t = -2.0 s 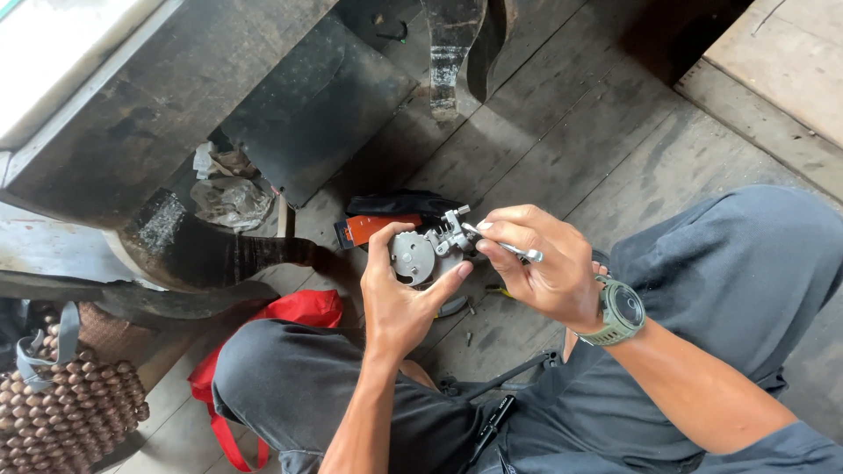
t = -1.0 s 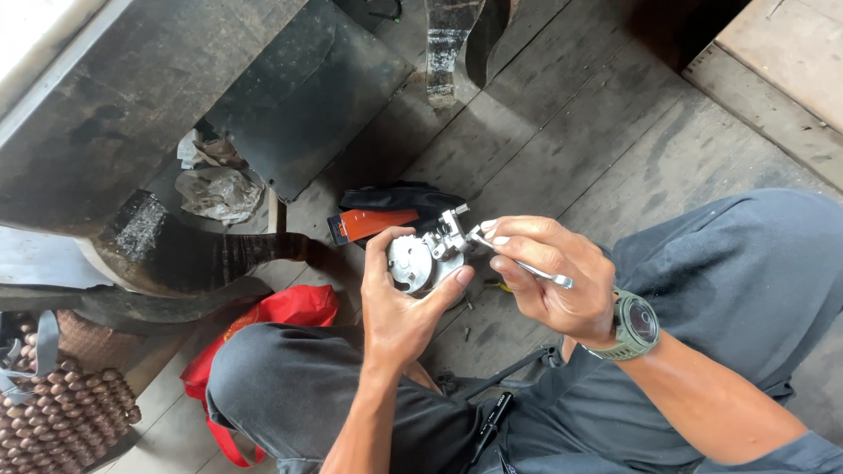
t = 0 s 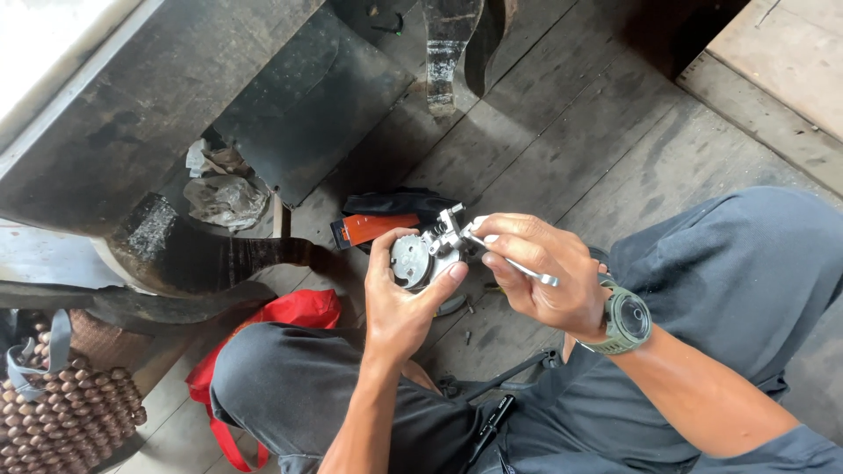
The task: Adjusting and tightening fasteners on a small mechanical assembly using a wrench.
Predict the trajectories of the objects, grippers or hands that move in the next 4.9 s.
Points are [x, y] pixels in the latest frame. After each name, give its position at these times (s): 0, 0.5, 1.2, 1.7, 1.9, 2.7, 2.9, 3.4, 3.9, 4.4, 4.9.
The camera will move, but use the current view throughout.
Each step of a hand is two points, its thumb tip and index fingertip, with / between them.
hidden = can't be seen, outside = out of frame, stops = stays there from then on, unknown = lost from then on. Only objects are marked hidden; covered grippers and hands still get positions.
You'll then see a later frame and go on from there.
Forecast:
small silver combination wrench: [512, 261] [505, 268] [517, 243] [528, 234] [522, 239] [530, 224] [529, 216] [526, 207] [524, 237] [533, 243] [523, 248]
left hand: [469, 273]/[419, 234] [464, 275]/[423, 239] [476, 278]/[410, 227] [468, 279]/[395, 218] [467, 271]/[397, 213] [469, 269]/[404, 219] [470, 269]/[410, 223] [464, 270]/[402, 225] [457, 263]/[391, 221] stops
right hand: [485, 253]/[482, 239] [477, 261]/[475, 247] [490, 243]/[484, 233] [505, 232]/[492, 238] [498, 239]/[489, 242] [506, 219]/[498, 242] [511, 207]/[502, 230] [515, 204]/[504, 230] [503, 232]/[492, 233] [511, 238]/[500, 232] [497, 243]/[488, 232]

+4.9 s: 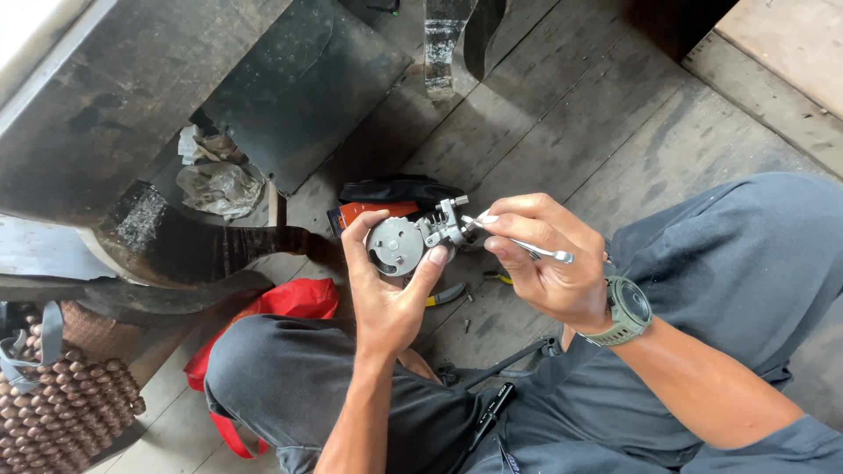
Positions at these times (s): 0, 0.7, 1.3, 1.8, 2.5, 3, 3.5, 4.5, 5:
small silver combination wrench: [519, 242] [512, 237] [514, 248] [516, 247] [511, 258] [515, 248] [513, 258] [507, 247] [508, 242]
left hand: [446, 257]/[386, 213] [447, 255]/[388, 212] [447, 257]/[387, 211] [445, 254]/[393, 213] [437, 247]/[397, 215] [434, 246]/[395, 213] [429, 243]/[403, 212] [444, 250]/[388, 211] [438, 256]/[377, 207]
right hand: [491, 238]/[483, 226] [477, 232]/[480, 219] [478, 238]/[476, 225] [479, 238]/[477, 221] [473, 243]/[468, 228] [479, 235]/[476, 222] [475, 241]/[475, 229] stops

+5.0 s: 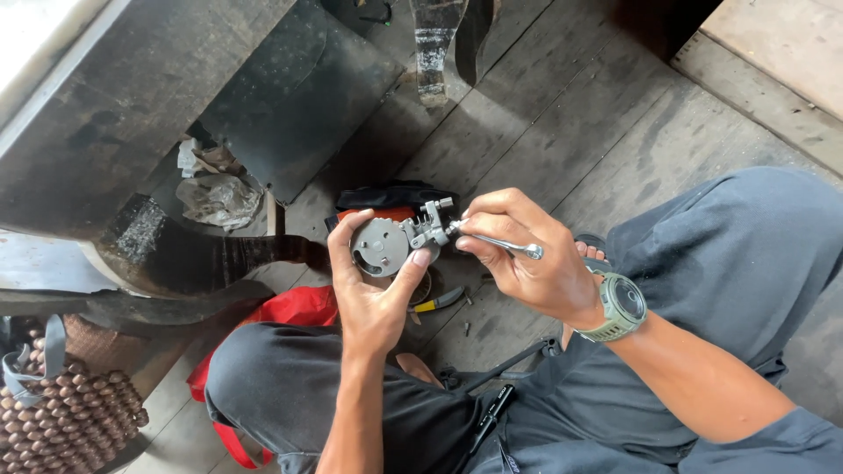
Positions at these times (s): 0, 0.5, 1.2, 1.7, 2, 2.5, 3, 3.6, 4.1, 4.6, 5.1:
small silver combination wrench: [495, 241] [504, 214] [492, 217] [491, 211] [511, 212] [500, 249] [494, 265] [494, 247] [491, 243] [498, 216] [494, 216]
left hand: [430, 258]/[369, 212] [422, 253]/[357, 202] [412, 257]/[336, 196] [409, 257]/[335, 195] [398, 254]/[325, 200] [404, 252]/[328, 198] [407, 251]/[329, 195] [413, 258]/[328, 200] [417, 255]/[331, 198] [421, 258]/[339, 197] [424, 266]/[343, 199]
right hand: [460, 238]/[457, 227] [474, 226]/[467, 226] [478, 219]/[464, 239] [485, 206]/[467, 226] [487, 218]/[472, 226] [459, 253]/[457, 241] [454, 264]/[456, 245] [456, 253]/[451, 245] [455, 246]/[450, 240] [472, 235]/[478, 219] [492, 207]/[480, 209]

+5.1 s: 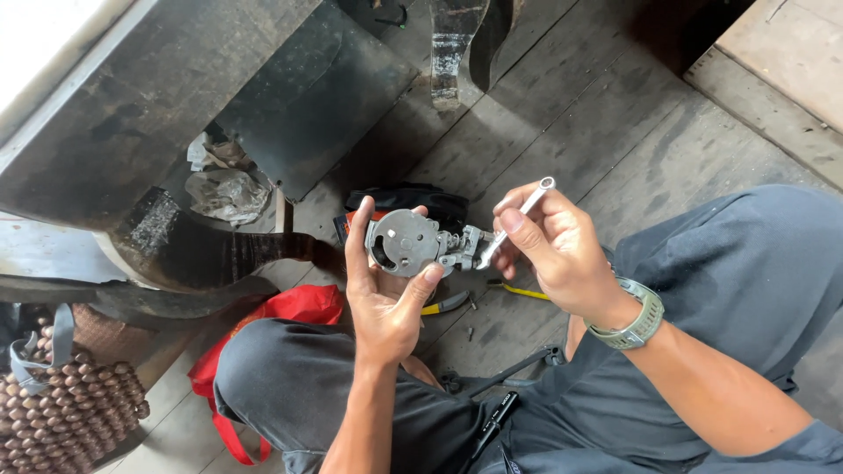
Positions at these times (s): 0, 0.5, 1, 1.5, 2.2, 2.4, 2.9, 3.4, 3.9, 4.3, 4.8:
silver mechanical assembly with round plate: [420, 245] [419, 247] [414, 250] [367, 239] [399, 238] [415, 243] [426, 249] [422, 245] [420, 248] stops
small silver combination wrench: [515, 221] [506, 218] [493, 237] [474, 244] [503, 250] [513, 245] [512, 248] [499, 252] [501, 254] [505, 254] [498, 260]
left hand: [445, 268]/[366, 200] [443, 271]/[365, 203] [430, 271]/[352, 205] [385, 257]/[309, 213] [422, 260]/[337, 207] [438, 269]/[361, 203] [447, 274]/[380, 202] [438, 270]/[380, 202] [439, 271]/[381, 201] [434, 274]/[377, 203] [431, 274]/[375, 202]
right hand: [514, 212]/[501, 214] [497, 212]/[490, 196] [485, 222]/[484, 198] [471, 249]/[466, 259] [487, 237]/[492, 223] [501, 218]/[504, 207] [508, 208]/[509, 223] [458, 291]/[496, 242] [460, 300]/[504, 248] [465, 304]/[502, 249] [483, 308]/[499, 263]

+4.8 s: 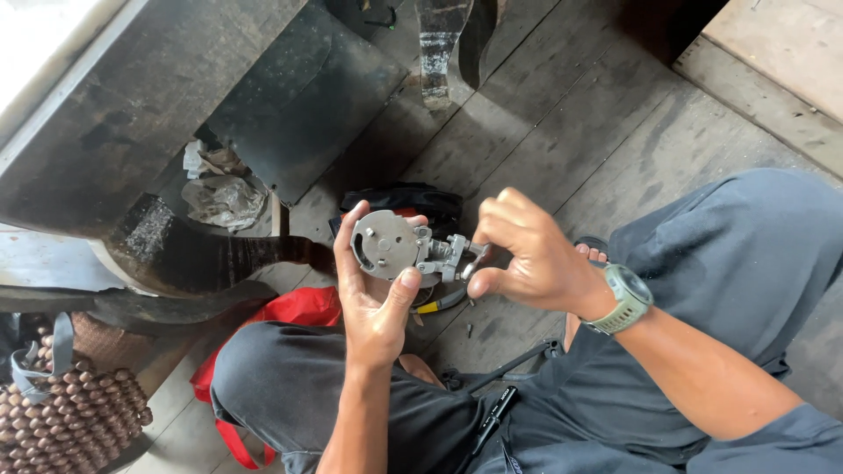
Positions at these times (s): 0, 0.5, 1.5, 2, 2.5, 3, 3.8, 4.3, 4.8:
silver mechanical assembly with round plate: [402, 248] [376, 239] [400, 258] [423, 237] [429, 217] [408, 210] [383, 223] [399, 220] [412, 224]
small silver combination wrench: [482, 254] [482, 251] [482, 243] [494, 238] [511, 242] [526, 231] [498, 242] [484, 233] [497, 226]
left hand: [415, 270]/[359, 200] [403, 253]/[314, 218] [423, 262]/[327, 261] [456, 250]/[366, 213] [450, 237]/[382, 176] [409, 223]/[364, 174] [398, 236]/[337, 200] [423, 234]/[354, 196] [441, 240]/[366, 206]
right hand: [467, 303]/[484, 258] [468, 250]/[455, 218] [461, 243]/[436, 226] [481, 232]/[469, 220] [495, 237]/[491, 223] [518, 239]/[509, 231] [497, 228]/[469, 252] [491, 226]/[476, 216] [497, 220]/[488, 206]

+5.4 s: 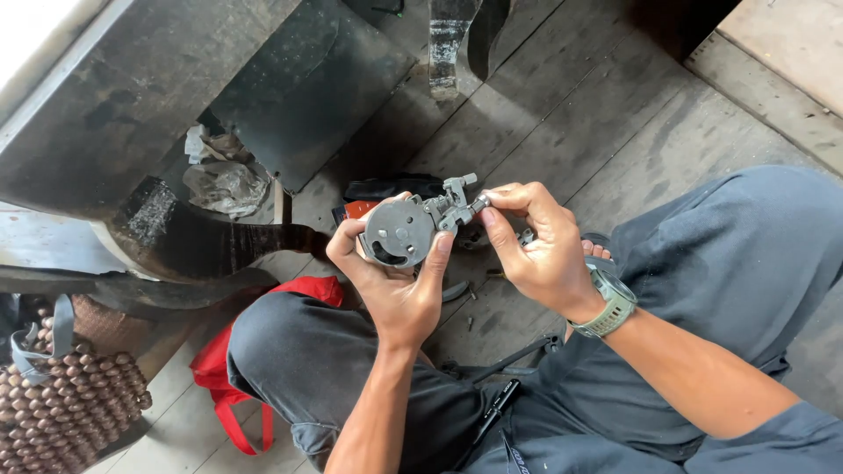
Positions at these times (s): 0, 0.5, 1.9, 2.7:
small silver combination wrench: [523, 238] [521, 234] [499, 238] hidden
left hand: [444, 237]/[363, 219] [438, 231]/[361, 209] [450, 230]/[388, 196] [445, 235]/[383, 217]
right hand: [487, 210]/[485, 197] [483, 214]/[482, 199] [474, 216]/[456, 201] [482, 220]/[464, 202]

